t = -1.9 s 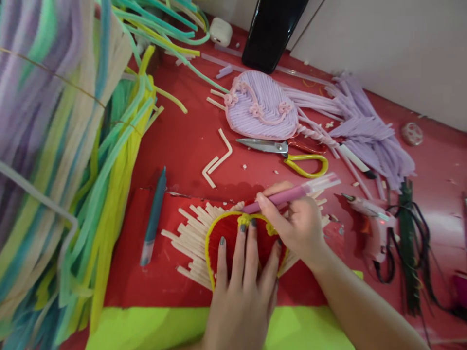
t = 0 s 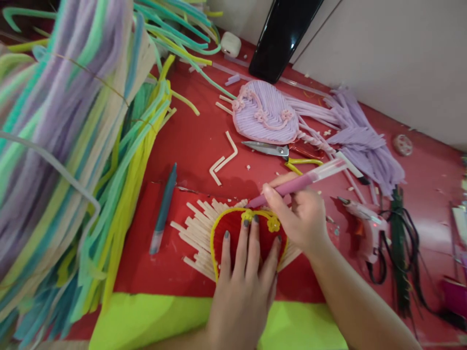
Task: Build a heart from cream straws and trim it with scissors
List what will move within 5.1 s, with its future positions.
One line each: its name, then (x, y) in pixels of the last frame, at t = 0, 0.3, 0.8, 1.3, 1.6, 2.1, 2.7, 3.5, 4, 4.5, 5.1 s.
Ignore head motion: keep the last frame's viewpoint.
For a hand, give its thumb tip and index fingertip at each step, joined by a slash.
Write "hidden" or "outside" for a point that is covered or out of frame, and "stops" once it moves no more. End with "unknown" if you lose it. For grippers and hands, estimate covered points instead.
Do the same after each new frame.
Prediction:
pink marker pen: (296, 184) (234, 191) (222, 187) (220, 189) (236, 179) (230, 187) (218, 195) (216, 198) (192, 221) (196, 207) (204, 212)
right hand: (263, 188)/(263, 197) (213, 208)/(219, 215) (206, 203)/(214, 212) (202, 208)/(212, 217) (218, 192)/(224, 204) (210, 203)/(219, 209) (201, 210)/(212, 217) (196, 224)/(208, 226) (182, 250)/(199, 249) (183, 235)/(200, 237) (190, 240)/(202, 234)

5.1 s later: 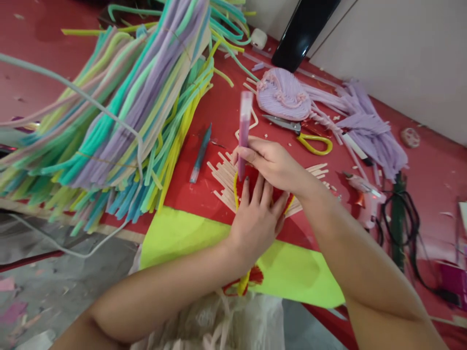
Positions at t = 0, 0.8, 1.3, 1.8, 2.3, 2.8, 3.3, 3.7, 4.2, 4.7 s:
pink marker pen: (244, 135) (230, 155) (232, 144) (230, 142) (230, 142) (225, 153) (301, 144) (382, 195) (303, 260) (231, 237)
left hand: (282, 212)/(287, 189) (281, 212)/(283, 192) (280, 212)/(281, 193) (280, 212)/(281, 193) (280, 213)/(282, 194) (279, 212)/(282, 191) (283, 213)/(284, 187) (258, 170)/(264, 170) (259, 185)/(269, 185) (253, 185)/(268, 184)
right hand: (234, 149)/(236, 161) (223, 170)/(232, 180) (222, 162)/(232, 172) (222, 159)/(233, 170) (223, 157)/(232, 170) (218, 170)/(232, 177) (276, 143)/(269, 150) (364, 174)/(347, 183) (279, 232)/(286, 223) (224, 215)/(222, 211)

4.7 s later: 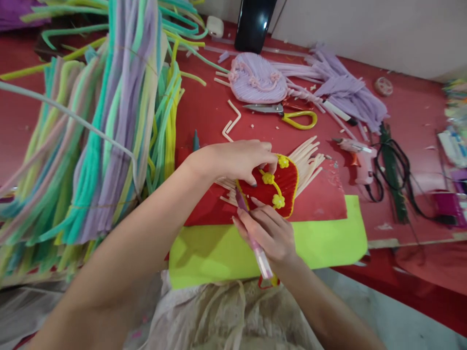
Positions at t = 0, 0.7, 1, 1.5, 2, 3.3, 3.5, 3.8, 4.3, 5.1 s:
pink marker pen: (252, 237) (250, 233) (247, 229) (261, 245) (266, 250) (263, 255) (266, 265) (267, 267) (269, 272) (327, 246)
left hand: (255, 179)/(270, 174) (255, 180)/(274, 179) (255, 181)/(274, 179) (255, 181)/(274, 180) (255, 181)/(275, 181) (257, 182)/(273, 180) (257, 182)/(273, 180) (256, 182)/(272, 180) (261, 182)/(271, 179) (260, 119)/(265, 116)
right hand: (238, 218)/(236, 215) (239, 212)/(238, 217) (238, 211)/(237, 216) (246, 216)/(245, 230) (250, 222)/(250, 236) (251, 233)/(250, 243) (251, 234)/(250, 246) (253, 236)/(252, 249) (254, 240)/(254, 256) (299, 240)/(312, 257)

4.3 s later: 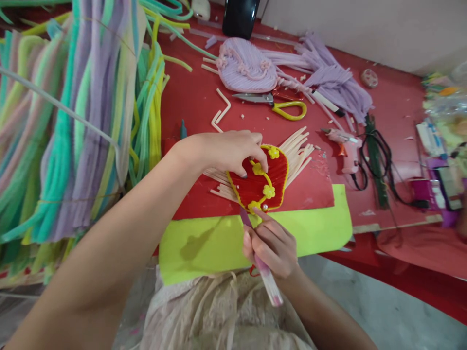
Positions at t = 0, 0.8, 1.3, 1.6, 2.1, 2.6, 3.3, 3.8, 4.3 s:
pink marker pen: (260, 260) (304, 227) (437, 235) outside outside outside (304, 82) (319, 200) (306, 196)
red fan with yellow trim: (258, 178) (264, 173) outside (444, 94) outside outside outside stops
left hand: (252, 173)/(261, 170) (247, 101)/(252, 100) (200, 192)/(208, 199) (220, 216)/(222, 216) (225, 220)/(232, 214) (223, 212)/(229, 210) (220, 210)/(229, 210) (246, 235)/(249, 231) (242, 234)/(245, 221)
right hand: (244, 230)/(244, 245) (288, 228)/(301, 243) (421, 207)/(447, 222) (457, 171)/outside outside outside (291, 73)/(287, 75) (302, 200)/(309, 192) (291, 202)/(296, 192)

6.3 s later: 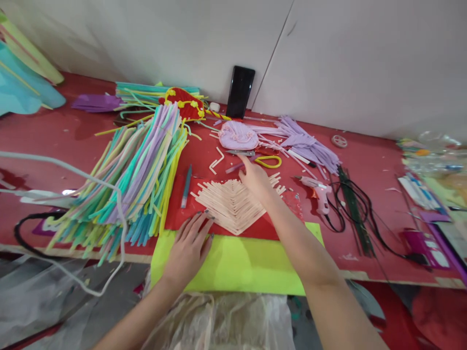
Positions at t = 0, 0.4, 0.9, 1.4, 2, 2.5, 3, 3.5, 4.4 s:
cream straw heart: (236, 204) (237, 204) (232, 206) (240, 201) (252, 200) (248, 200) stops
pink hot glue gun: (319, 191) (319, 190) (321, 187) (322, 188) (280, 220) (270, 224) (265, 224) stops
left hand: (208, 238)/(214, 221) (223, 202)/(227, 194) (246, 187)/(244, 184) (248, 182)/(245, 180) (229, 208)/(231, 209) (225, 229)/(228, 224) (225, 230)/(228, 228) stops
right hand: (243, 171)/(240, 158) (322, 191)/(326, 195) (324, 192)/(325, 196) (328, 199)/(327, 206) (285, 231)/(289, 234) (273, 236)/(280, 238) (265, 236)/(274, 236) stops

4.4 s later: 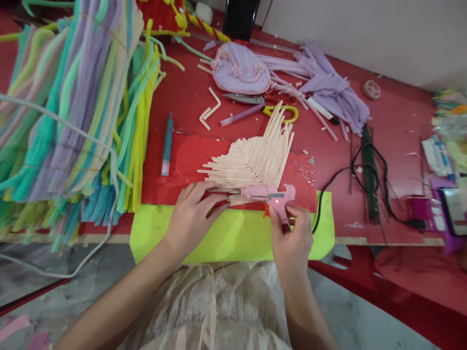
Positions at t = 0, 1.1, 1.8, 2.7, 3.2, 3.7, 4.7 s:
pink hot glue gun: (274, 195) (285, 199) (293, 200) (311, 202) (321, 199) (316, 194) (331, 178)
left hand: (222, 203)/(226, 199) (223, 202)/(225, 200) (223, 202)/(225, 199) (227, 199)/(229, 192) (226, 210)/(233, 194) (226, 221)/(231, 198) (225, 219)/(231, 197)
right hand: (271, 211)/(283, 209) (281, 215)/(294, 214) (290, 215)/(302, 216) (304, 218)/(317, 217) (314, 213)/(324, 214) (310, 208)/(320, 210) (339, 188)/(345, 186)

